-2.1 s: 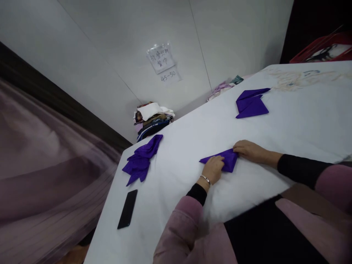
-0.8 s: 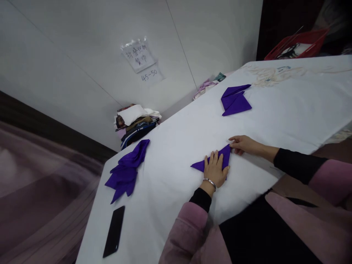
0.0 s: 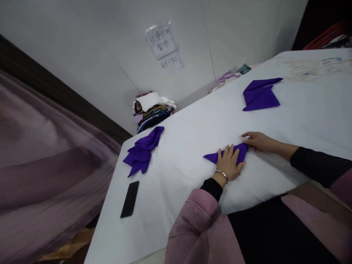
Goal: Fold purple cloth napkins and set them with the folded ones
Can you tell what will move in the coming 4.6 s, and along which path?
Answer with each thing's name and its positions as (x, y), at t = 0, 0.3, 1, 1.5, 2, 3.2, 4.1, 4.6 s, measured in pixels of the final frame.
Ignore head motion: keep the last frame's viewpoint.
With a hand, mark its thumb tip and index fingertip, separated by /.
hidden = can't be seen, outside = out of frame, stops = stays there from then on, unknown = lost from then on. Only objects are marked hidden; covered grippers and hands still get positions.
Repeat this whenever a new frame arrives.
purple cloth napkin: (232, 154) (233, 155) (229, 160) (230, 160) (231, 160) (229, 160) (232, 156) (232, 160)
left hand: (244, 162)/(239, 149) (245, 163)/(240, 150) (213, 158)/(211, 152) (209, 159)/(208, 154) (208, 158)/(209, 159) (211, 152)/(209, 148) (238, 159)/(228, 146) (238, 160)/(229, 146)
right hand: (241, 141)/(240, 138) (243, 141)/(242, 138) (232, 155)/(226, 145) (233, 155)/(227, 145) (234, 156)/(227, 145) (231, 156)/(224, 146) (236, 139)/(234, 129) (223, 152)/(218, 141)

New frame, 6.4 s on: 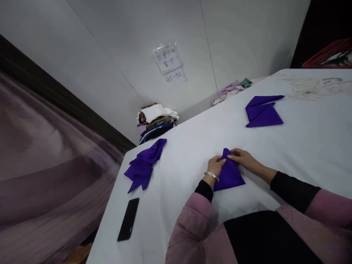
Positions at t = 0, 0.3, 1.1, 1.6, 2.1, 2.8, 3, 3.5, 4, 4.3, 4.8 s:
left hand: (226, 160)/(226, 159) (225, 159)/(225, 159) (227, 158)/(226, 155) (228, 157)/(227, 154) (229, 158)/(228, 155) (228, 158)/(226, 151) stops
right hand: (228, 156)/(228, 155) (227, 153)/(231, 156) (226, 153)/(228, 158) (227, 153)/(225, 157) (227, 154)/(222, 146) (229, 153)/(225, 153) stops

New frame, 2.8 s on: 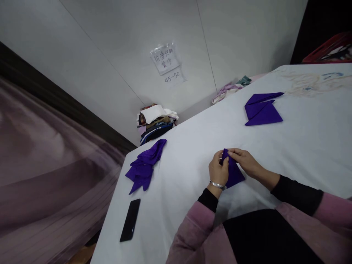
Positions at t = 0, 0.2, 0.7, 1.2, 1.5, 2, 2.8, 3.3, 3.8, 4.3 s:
purple cloth napkin: (232, 172) (232, 172) (232, 173) (232, 173) (232, 173) (231, 173) (228, 173) (225, 171) (223, 163) (221, 160)
right hand: (227, 153)/(224, 153) (228, 153)/(224, 154) (228, 152)/(224, 153) (228, 153)/(223, 153) (228, 153)/(223, 153) (227, 154)/(223, 153) (227, 153)/(222, 150) (226, 154)/(221, 149) (228, 155)/(226, 151) (218, 176)/(212, 164)

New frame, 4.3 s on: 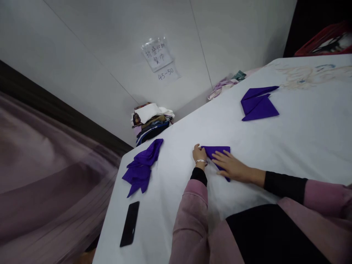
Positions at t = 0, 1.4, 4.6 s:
purple cloth napkin: (220, 158) (247, 159) (285, 86)
left hand: (203, 149)/(199, 145) (237, 132)/(230, 127) unknown
right hand: (218, 173)/(211, 162) (245, 149)/(240, 146) (264, 96)/(259, 97)

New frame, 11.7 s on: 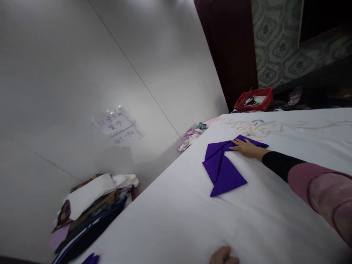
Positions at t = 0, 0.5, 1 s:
right hand: (241, 149)/(229, 149) (243, 148)/(232, 146) (253, 148)/(243, 143)

